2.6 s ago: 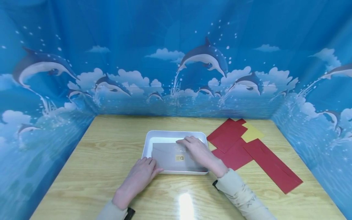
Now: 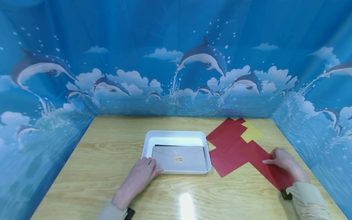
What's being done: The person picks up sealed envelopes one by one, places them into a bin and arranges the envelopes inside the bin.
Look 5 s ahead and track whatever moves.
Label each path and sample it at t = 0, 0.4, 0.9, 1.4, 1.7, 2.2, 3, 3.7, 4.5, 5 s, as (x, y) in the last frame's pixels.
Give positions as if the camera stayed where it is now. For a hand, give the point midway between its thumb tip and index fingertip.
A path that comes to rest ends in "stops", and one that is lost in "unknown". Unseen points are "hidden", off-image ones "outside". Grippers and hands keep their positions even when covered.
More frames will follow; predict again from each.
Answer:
red envelope: (268, 165) (266, 163) (269, 155) (261, 150) (250, 148) (228, 145) (182, 144) (179, 156) stops
right hand: (267, 161) (267, 152) (266, 141) (255, 135) (242, 135) (220, 132) (184, 133) (182, 146) (216, 139) (222, 146)

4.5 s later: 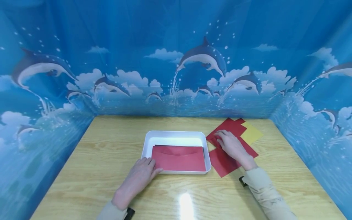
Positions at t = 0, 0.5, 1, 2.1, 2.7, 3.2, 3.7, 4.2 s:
red envelope: (227, 132) (227, 134) (237, 142) (238, 149) (242, 157) (247, 154) (247, 146) (227, 141)
right hand: (216, 139) (222, 146) (225, 152) (231, 144) (235, 147) (239, 141) (239, 132) (218, 126)

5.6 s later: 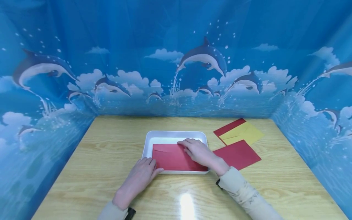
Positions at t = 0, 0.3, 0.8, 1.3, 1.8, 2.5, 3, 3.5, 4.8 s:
red envelope: (237, 157) (237, 157) (237, 157) (234, 157) (235, 160) (237, 162) (236, 157) (243, 150) (195, 148)
right hand: (180, 147) (192, 142) (216, 137) (224, 145) (225, 153) (231, 155) (228, 146) (233, 136) (187, 135)

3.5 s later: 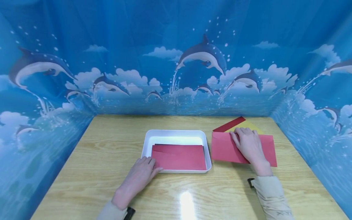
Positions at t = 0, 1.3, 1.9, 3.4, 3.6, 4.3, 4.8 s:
red envelope: (243, 149) (195, 147) (177, 153) (178, 157) stops
yellow envelope: (245, 126) (245, 126) (245, 126) (245, 126) (245, 126) (244, 136) (245, 146)
red envelope: (229, 125) (229, 125) (229, 125) (229, 125) (229, 125) (231, 126) (235, 134)
right hand: (233, 135) (187, 134) (173, 143) (212, 130) (222, 130) (224, 132) (224, 139)

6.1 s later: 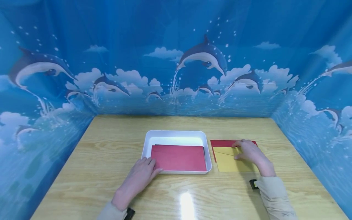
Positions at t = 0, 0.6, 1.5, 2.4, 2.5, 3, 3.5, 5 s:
yellow envelope: (240, 159) (241, 162) (241, 154) (231, 148) (225, 148) (187, 145) (180, 156) (177, 163)
right hand: (233, 153) (235, 156) (232, 140) (220, 131) (213, 130) (181, 131) (179, 143) (228, 138)

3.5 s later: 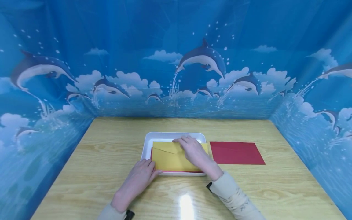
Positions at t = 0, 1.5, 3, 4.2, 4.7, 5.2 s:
red envelope: (237, 153) (237, 153) (238, 155) (221, 145) (191, 144) (178, 152)
right hand: (179, 145) (227, 139) (232, 142) (213, 129) (185, 130) (177, 138)

